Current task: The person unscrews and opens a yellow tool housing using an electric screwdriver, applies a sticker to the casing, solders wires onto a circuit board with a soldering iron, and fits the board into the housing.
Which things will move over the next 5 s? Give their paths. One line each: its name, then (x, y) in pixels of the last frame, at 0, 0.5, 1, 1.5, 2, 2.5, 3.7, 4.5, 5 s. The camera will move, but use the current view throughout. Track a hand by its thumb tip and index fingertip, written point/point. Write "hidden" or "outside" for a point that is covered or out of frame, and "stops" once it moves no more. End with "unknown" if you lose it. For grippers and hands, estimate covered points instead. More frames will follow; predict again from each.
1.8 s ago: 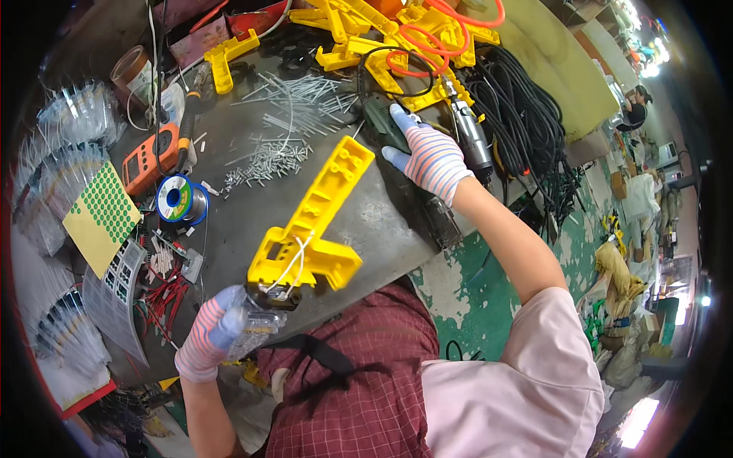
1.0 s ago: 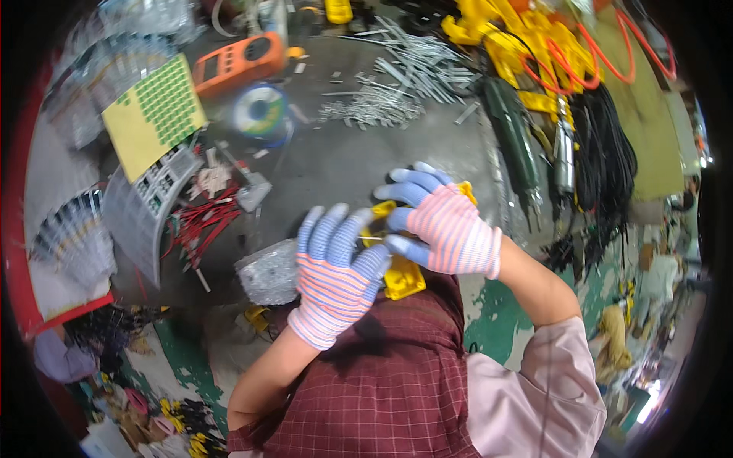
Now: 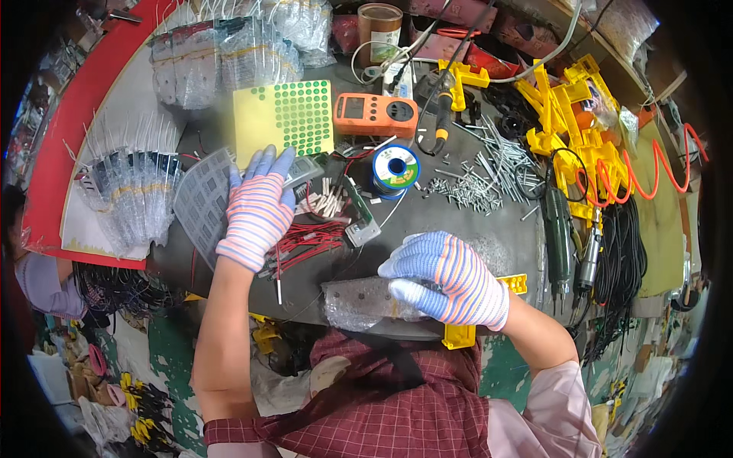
green circuit board with heat sink and red wire: hidden (253, 202) (283, 223) (456, 233) (480, 256) (516, 275) (493, 312) (504, 320) (533, 326)
yellow sheet of green dot stickers: (284, 120) (239, 107) (254, 111) (268, 117) (278, 133) stops
grey sheet of panel labels: (223, 195) (210, 179) (211, 182) (212, 196) (223, 201) stops
left hand: (283, 195)/(287, 151) (199, 170)/(198, 143) (215, 177)/(215, 147) (230, 179)/(230, 151) (421, 332)/(413, 245) (478, 321)/(470, 294) (458, 286)/(445, 269) (436, 308)/(445, 291) (439, 333)/(440, 303)
right hand: (397, 287)/(391, 270) (334, 158)/(323, 141) (320, 233)/(310, 220) (455, 229)/(468, 206) (477, 253)/(480, 238) (513, 260)/(500, 230) (498, 291)/(481, 283) (486, 322)/(491, 300) (507, 328)/(518, 315)

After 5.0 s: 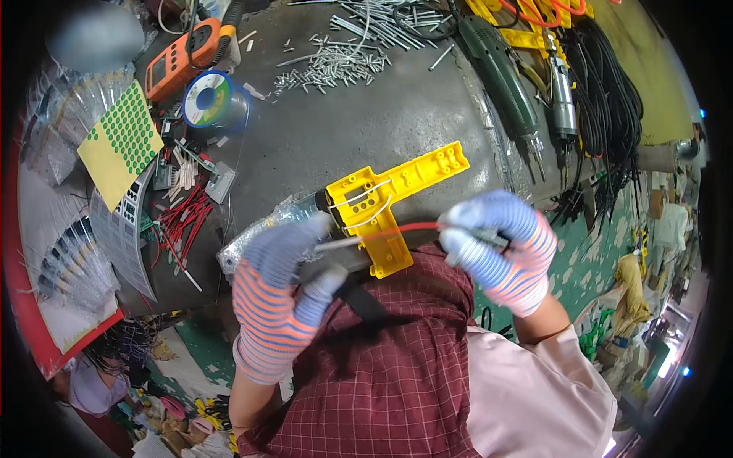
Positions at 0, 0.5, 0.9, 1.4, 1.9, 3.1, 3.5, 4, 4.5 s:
yellow tool housing with bubble-wrapped head: (356, 199) (351, 209) (291, 239) (262, 296) (265, 304) (330, 207) (330, 207) (336, 191) (333, 202)
green circuit board with heat sink and red wire: (481, 237) (451, 220) hidden hidden hidden (358, 199) (368, 203) (369, 194) (357, 189)
left hand: (343, 274)/(325, 237) (310, 257)/(284, 206) (292, 263)/(210, 252) (264, 267)/(190, 270) (254, 259)/(176, 265) (315, 201)/(312, 187) (315, 197)/(305, 189) (345, 223)/(340, 200) (335, 253)/(338, 249)
right hand: (442, 244)/(453, 221) (421, 227)/(423, 209) (384, 298)/(385, 286) (346, 304)/(332, 269) (303, 288)/(280, 252) (397, 217)/(385, 185) (398, 206)/(386, 193) (397, 196)/(386, 185) (386, 190)/(378, 177)

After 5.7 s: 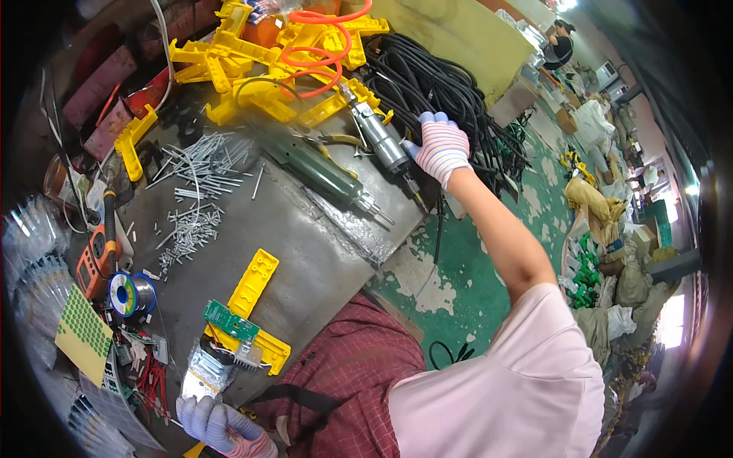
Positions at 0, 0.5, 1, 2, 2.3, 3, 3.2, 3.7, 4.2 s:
yellow tool housing with bubble-wrapped head: (229, 334) (226, 332) (218, 347) stops
bundled black power cord: (426, 92) (424, 73) (399, 169) (132, 248) (126, 254) (137, 247) (134, 250) (130, 256) (129, 257)
left hand: (222, 411)/(215, 400) (220, 400)/(218, 390) (321, 345)/(329, 337) (184, 336)/(182, 326) (178, 339)/(166, 321) (191, 340)/(198, 330) (165, 346)/(178, 335) (157, 347)/(169, 331) (204, 350)/(194, 336)
right hand: (408, 142)/(427, 123) (441, 83)/(457, 80) (442, 184)/(438, 192) (159, 318)/(150, 307) (153, 320)/(154, 310) (195, 294)/(188, 281) (196, 301)/(183, 282) (169, 317)/(167, 305) (181, 355)/(176, 337)

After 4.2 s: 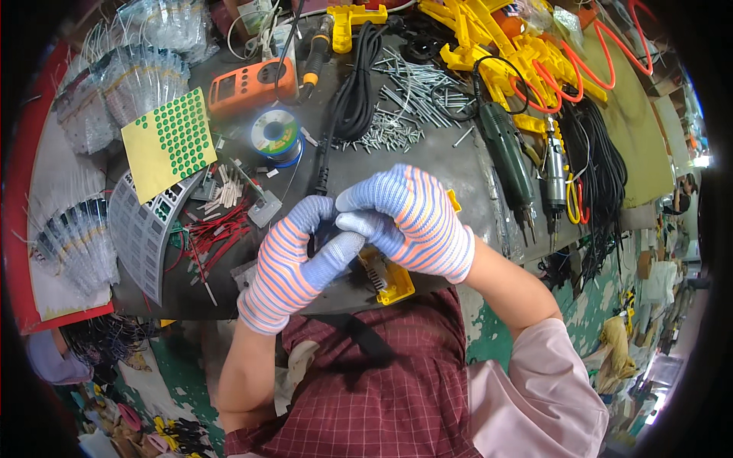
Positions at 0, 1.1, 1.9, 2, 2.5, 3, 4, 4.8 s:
bundled black power cord: (353, 101) (356, 112) (347, 121) (347, 122) (345, 124) (351, 123) (355, 120) (357, 120)
black and orange soldering iron: (317, 53) (488, 192) (477, 189) (480, 188) (472, 186) (474, 187) (494, 183) (485, 181)
left hand: (353, 239)/(348, 220) (361, 232)/(358, 223) (366, 229)/(362, 217) (365, 229)/(362, 218) (365, 232)/(362, 218) (368, 230)/(369, 215) (366, 235)/(365, 223) (362, 236)/(361, 225)
right hand: (341, 229)/(348, 209) (512, 153)/(499, 165) (500, 153)/(495, 160) (502, 153)/(498, 160) (496, 147)/(491, 158) (498, 158)/(493, 158) (513, 157)/(506, 160) (507, 148)/(498, 156)

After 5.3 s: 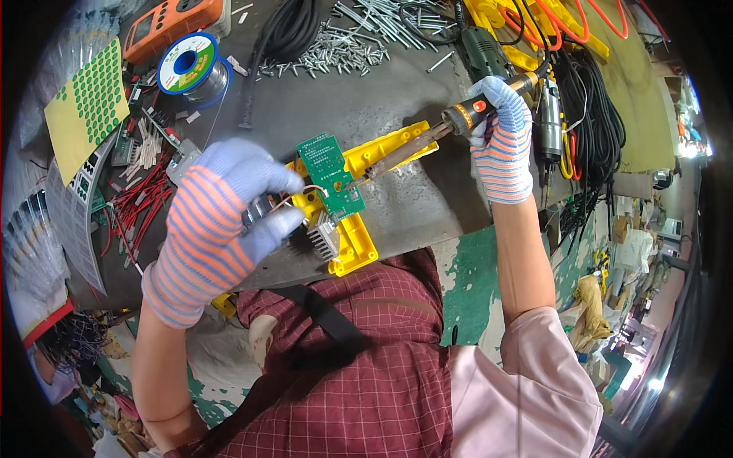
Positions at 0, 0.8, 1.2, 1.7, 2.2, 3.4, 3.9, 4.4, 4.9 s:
black and orange soldering iron: (470, 112) (470, 113) (481, 117) (467, 112) (491, 112) (518, 168) (486, 162) (481, 161) (477, 157)
left hand: (292, 215)/(285, 190) (320, 177)/(325, 167) (316, 181)/(325, 167) (320, 183)/(328, 165) (318, 185)/(330, 169) (322, 190)/(335, 176) (319, 194)/(329, 173) (262, 246)/(270, 224) (262, 207)/(279, 194)
right hand: (492, 76)/(480, 88) (490, 79)/(477, 91) (505, 83)/(492, 92) (491, 77)/(478, 86) (511, 80)/(498, 87) (554, 141)/(539, 136) (521, 137)/(515, 130) (513, 135)/(513, 128) (509, 127)/(511, 122)

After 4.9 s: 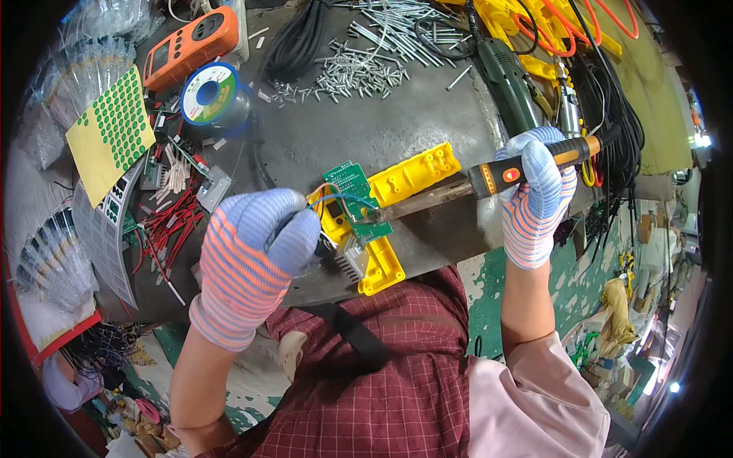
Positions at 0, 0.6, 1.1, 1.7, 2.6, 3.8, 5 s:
black and orange soldering iron: (498, 176) (498, 174) (494, 171) (514, 172) (506, 173) (509, 164) (511, 165)
left hand: (292, 230)/(309, 220) (318, 258)/(332, 231) (335, 234)/(352, 225) (340, 229)/(355, 216) (340, 226)/(353, 209) (348, 224)/(350, 206) (340, 283)/(358, 281)
right hand: (528, 145)/(529, 139) (525, 143)/(526, 139) (525, 137)/(524, 134) (548, 145)/(540, 141) (534, 142)/(530, 141) (533, 123)/(533, 124) (539, 127)/(541, 124)

